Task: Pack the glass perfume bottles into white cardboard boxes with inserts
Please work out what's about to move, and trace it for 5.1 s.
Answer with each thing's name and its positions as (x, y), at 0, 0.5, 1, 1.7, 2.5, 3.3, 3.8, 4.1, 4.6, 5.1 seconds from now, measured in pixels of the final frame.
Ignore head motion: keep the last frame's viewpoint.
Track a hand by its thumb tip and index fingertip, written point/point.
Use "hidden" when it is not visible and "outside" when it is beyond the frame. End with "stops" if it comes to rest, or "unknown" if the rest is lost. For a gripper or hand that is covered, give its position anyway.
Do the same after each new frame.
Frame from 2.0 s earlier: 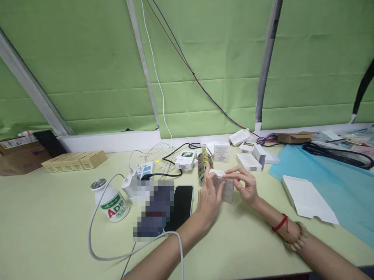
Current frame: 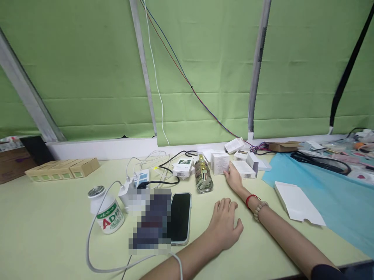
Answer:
white folding cardboard insert: (252, 162) (252, 162) (252, 162) (257, 162) (231, 162) (202, 174) (204, 171) (209, 173) (216, 182) (223, 191)
left hand: (238, 221)/(238, 211) (238, 222)/(238, 211) (232, 211)/(235, 206) (232, 213)/(236, 210) (219, 185)/(220, 182) (195, 171)/(210, 170) (197, 171)/(208, 170) (205, 174)/(213, 174) (214, 179)/(219, 177) (218, 178)/(223, 181)
right hand: (226, 171)/(228, 161) (221, 170)/(225, 173) (229, 178)/(225, 177) (248, 170)/(249, 168) (232, 168)/(223, 162) (213, 193)/(220, 193) (217, 185)/(209, 181) (214, 194)/(206, 186) (223, 172)/(221, 163) (221, 172)/(223, 171)

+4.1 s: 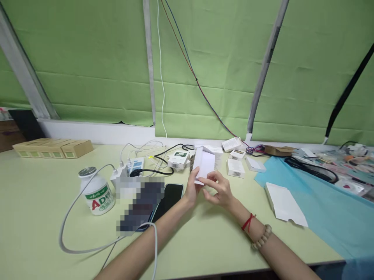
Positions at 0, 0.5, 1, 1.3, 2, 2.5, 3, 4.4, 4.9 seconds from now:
white folding cardboard insert: (203, 166) (209, 175) (214, 185) (214, 189) (216, 194) (215, 195) (215, 196) (211, 201) (210, 196)
left hand: (200, 167)/(207, 169) (208, 173)/(213, 172) (212, 173)/(216, 177) (211, 174)/(217, 180) (212, 174)/(220, 183) (205, 172)/(217, 178) (205, 171)/(216, 175) unknown
right hand: (206, 188)/(199, 179) (217, 168)/(216, 159) (215, 167)/(217, 167) (215, 165)/(212, 171) (214, 166)/(212, 173) (212, 168)/(211, 168) (211, 169)/(206, 171) (208, 173)/(206, 165) (219, 168)/(215, 171)

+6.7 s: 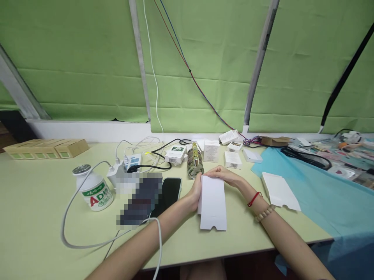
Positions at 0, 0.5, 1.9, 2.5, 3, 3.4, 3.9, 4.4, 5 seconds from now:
white folding cardboard insert: (213, 201) (213, 201) (212, 185) (211, 185) (211, 188) (207, 181) (200, 176) (207, 172) (206, 172)
left hand: (204, 174)/(213, 184) (204, 174)/(213, 183) (204, 167)/(205, 167) (206, 171)/(200, 165) (206, 171)/(201, 167) (199, 162)/(195, 161) (185, 157)/(192, 160) (191, 159)/(189, 154) (200, 164)/(190, 152)
right hand: (206, 175)/(204, 180) (205, 175)/(203, 180) (210, 160)/(210, 160) (208, 161)/(206, 164) (206, 163)/(203, 167) (212, 158)/(202, 158) (206, 164)/(202, 155) (209, 161)/(204, 157) (209, 162)/(206, 155)

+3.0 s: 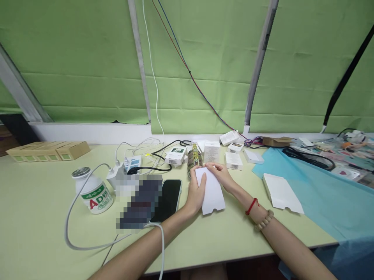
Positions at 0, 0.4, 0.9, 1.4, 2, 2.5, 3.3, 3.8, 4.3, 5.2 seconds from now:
white folding cardboard insert: (211, 191) (207, 183) (200, 178) (207, 174) (206, 174) (205, 175) (204, 177) (203, 179) (207, 182) (207, 185)
left hand: (206, 173)/(201, 169) (199, 164)/(195, 163) (185, 159)/(192, 162) (191, 161)/(189, 156) (200, 166)/(190, 154) (192, 166)/(189, 155) (189, 163)/(189, 156) (191, 164)/(192, 157) (196, 164)/(195, 156) (196, 166)/(199, 163)
right hand: (206, 165)/(204, 168) (212, 160)/(202, 160) (206, 166)/(202, 157) (209, 162)/(204, 158) (209, 164)/(206, 157) (209, 165)/(207, 155) (209, 166)/(206, 156) (206, 169)/(204, 161) (207, 166)/(209, 161) (210, 163)/(209, 164)

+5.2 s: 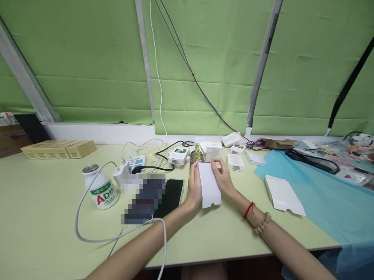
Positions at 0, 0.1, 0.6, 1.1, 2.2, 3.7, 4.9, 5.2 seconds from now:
left hand: (198, 166)/(201, 163) (198, 165)/(201, 164) (200, 167)/(199, 163) (199, 167)/(200, 164) (204, 171)/(203, 167) (191, 167)/(195, 165) (193, 167)/(199, 165) (198, 167)/(197, 164)

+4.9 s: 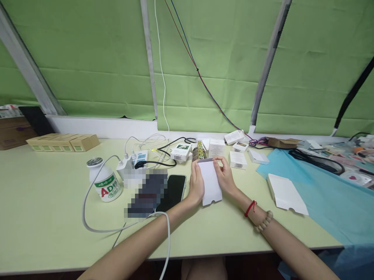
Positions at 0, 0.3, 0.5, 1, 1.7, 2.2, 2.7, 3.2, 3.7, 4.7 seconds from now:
white folding cardboard insert: (210, 181) (211, 181) (212, 181) (211, 179) (208, 176) (229, 155) (226, 157) (225, 157) stops
left hand: (195, 163)/(201, 162) (201, 164)/(200, 161) (202, 164)/(200, 159) (196, 159)/(198, 160) (194, 158)/(197, 159) (190, 161)/(188, 150) (188, 165)/(185, 157) (185, 168)/(174, 153) (182, 164)/(175, 154) (182, 159)/(181, 146)
right hand: (215, 161)/(213, 161) (215, 160)/(218, 158) (214, 160)/(216, 159) (221, 156)/(215, 159) (208, 171)/(208, 156) (225, 157)/(225, 154) (226, 156)/(226, 156) (223, 157)/(223, 158) (222, 157)/(220, 159) (221, 158)/(219, 160)

